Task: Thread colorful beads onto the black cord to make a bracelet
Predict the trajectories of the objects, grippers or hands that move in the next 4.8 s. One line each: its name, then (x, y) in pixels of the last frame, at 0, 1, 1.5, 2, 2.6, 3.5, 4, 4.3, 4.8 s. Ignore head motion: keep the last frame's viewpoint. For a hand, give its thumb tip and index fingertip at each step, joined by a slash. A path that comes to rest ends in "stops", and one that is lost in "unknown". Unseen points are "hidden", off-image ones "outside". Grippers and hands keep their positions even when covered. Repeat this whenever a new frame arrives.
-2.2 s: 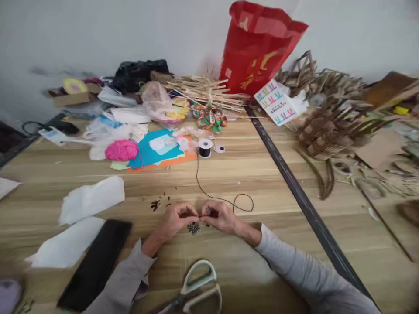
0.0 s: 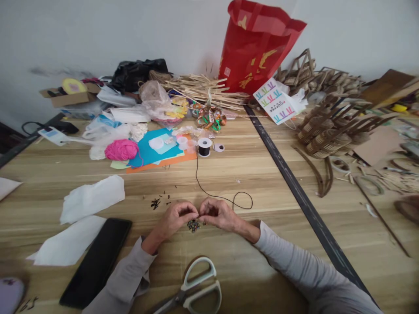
black cord with beads: (232, 202) (236, 200) (236, 199) (235, 200) (229, 200) (223, 198) stops
right hand: (198, 222)/(202, 215) (208, 214)/(208, 214) (212, 220)/(212, 220) (217, 230)/(216, 230) (209, 223)/(208, 224) (205, 216)/(204, 218) stops

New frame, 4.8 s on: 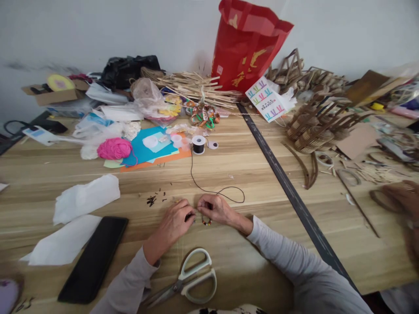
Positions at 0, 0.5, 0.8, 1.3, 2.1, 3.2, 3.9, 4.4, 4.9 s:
left hand: (192, 214)/(194, 218) (192, 214)/(195, 218) (191, 214)/(192, 218) (191, 225)/(193, 222) (190, 220)/(194, 223) (193, 213)/(192, 212) stops

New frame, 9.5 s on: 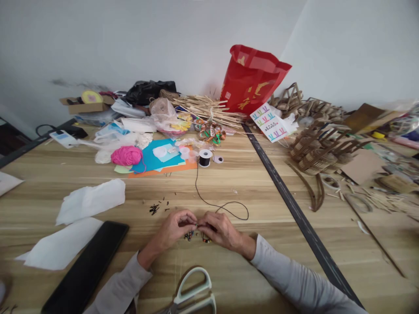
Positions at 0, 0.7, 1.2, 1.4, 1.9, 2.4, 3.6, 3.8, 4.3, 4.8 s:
black cord with beads: (221, 207) (222, 207) (224, 206) (224, 206) (231, 207) stops
left hand: (198, 228)/(196, 225) (198, 228)/(197, 227) (199, 227)/(196, 230) (199, 229)/(196, 232) (199, 228)/(194, 233) (198, 228)/(196, 232) (195, 228)/(193, 233) (190, 235)/(194, 227) (186, 237)/(194, 230) (185, 238)/(194, 228)
right hand: (200, 230)/(199, 228) (200, 231)/(202, 230) (200, 233)/(201, 230) (203, 234)/(203, 233) (212, 231)/(209, 230) (198, 232)/(199, 230) (199, 229)/(199, 231) (200, 228)/(200, 231) (202, 226)/(202, 230) (202, 225)/(202, 227)

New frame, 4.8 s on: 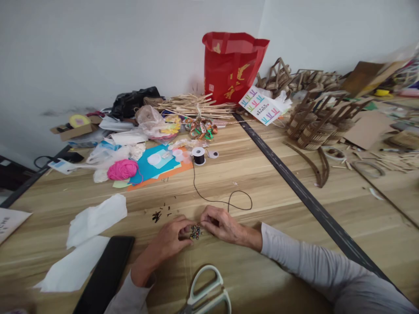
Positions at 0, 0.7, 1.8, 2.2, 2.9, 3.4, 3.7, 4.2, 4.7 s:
left hand: (189, 240)/(197, 229) (188, 237)/(195, 233) (189, 228)/(193, 231) (191, 229)/(193, 232) (196, 227)/(195, 224) stops

